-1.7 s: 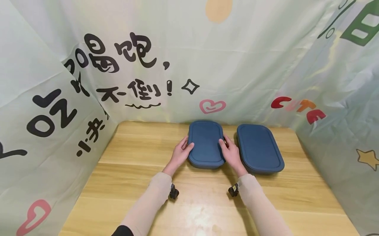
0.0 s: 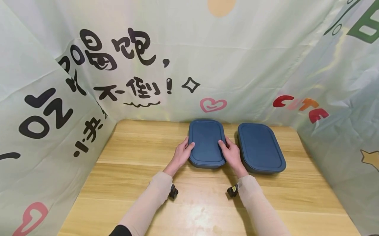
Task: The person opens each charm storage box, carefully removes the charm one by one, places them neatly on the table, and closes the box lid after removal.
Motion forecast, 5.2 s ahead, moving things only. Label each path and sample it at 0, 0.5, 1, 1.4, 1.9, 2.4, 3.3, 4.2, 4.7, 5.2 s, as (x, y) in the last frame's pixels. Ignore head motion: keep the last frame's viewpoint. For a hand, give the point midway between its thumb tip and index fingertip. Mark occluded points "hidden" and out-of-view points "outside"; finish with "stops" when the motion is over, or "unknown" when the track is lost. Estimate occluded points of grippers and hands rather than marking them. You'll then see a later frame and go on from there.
blue rectangular box lid: (207, 142) (207, 142) (208, 142) (207, 139) (203, 136) (192, 135) (172, 138) (163, 140) (162, 144) (163, 147)
left hand: (194, 139) (194, 139) (195, 139) (195, 137) (189, 134) (177, 135) (158, 139) (154, 142) (158, 129) (170, 124)
right hand: (227, 138) (226, 138) (227, 138) (228, 134) (225, 131) (214, 130) (190, 130) (176, 130) (174, 132) (174, 134)

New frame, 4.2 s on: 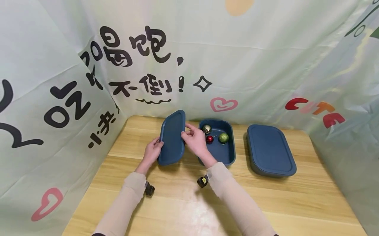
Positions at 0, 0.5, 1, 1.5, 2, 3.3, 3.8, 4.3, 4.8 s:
blue rectangular box lid: (172, 137) (171, 141) (173, 144) (171, 144) (168, 143) (163, 149) stops
left hand: (164, 139) (168, 126) (180, 122) (181, 121) (174, 119) (154, 133) (158, 140) (162, 148) (164, 151)
right hand: (186, 128) (184, 130) (184, 132) (180, 130) (179, 133) (169, 167) stops

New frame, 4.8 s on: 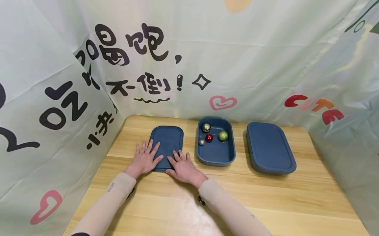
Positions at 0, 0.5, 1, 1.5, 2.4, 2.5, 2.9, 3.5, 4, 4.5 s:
blue rectangular box lid: (165, 148) (168, 144) (167, 141) (168, 140) (159, 139) (156, 139) (147, 140) (143, 139) stops
right hand: (169, 164) (171, 159) (172, 156) (172, 155) (163, 154) (160, 154) (151, 154) (145, 154) (146, 153) (157, 137)

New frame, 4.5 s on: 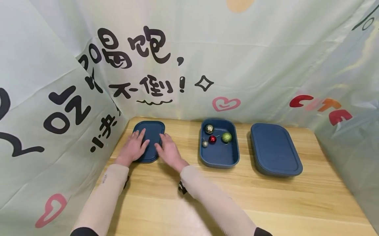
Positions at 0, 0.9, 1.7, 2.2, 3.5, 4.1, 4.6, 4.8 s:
left hand: (148, 135) (205, 131) (241, 136) (261, 144) (273, 153) (262, 152) stops
right hand: (160, 139) (224, 131) (258, 133) (279, 137) (295, 146) stops

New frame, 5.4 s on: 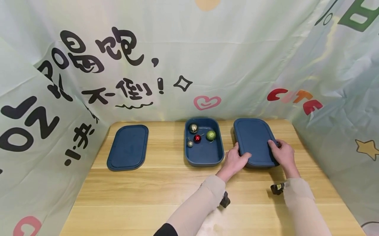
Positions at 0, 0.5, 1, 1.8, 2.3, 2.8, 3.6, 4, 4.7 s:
blue rectangular box lid: (256, 142) (256, 141) (255, 141) (252, 134) (239, 133) (227, 133) (206, 132) (197, 132) (184, 134)
left hand: (247, 147) (248, 147) (246, 145) (238, 138) (224, 138) (212, 136) (190, 138) (181, 139) (173, 144)
right hand: (278, 141) (278, 140) (278, 139) (275, 134) (262, 134) (250, 132) (228, 130) (218, 129) (203, 128)

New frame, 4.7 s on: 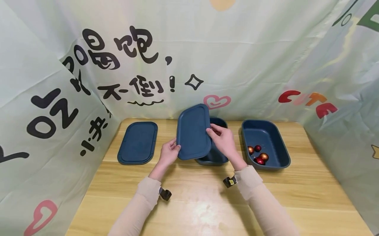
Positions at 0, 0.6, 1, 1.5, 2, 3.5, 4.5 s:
blue rectangular box lid: (194, 132) (188, 136) (187, 136) (186, 139) (187, 141) (173, 142) (170, 149)
left hand: (182, 142) (180, 147) (180, 147) (185, 129) (194, 116) (172, 119) (161, 135)
right hand: (212, 127) (201, 128) (199, 130) (196, 132) (195, 131) (176, 143) (172, 167)

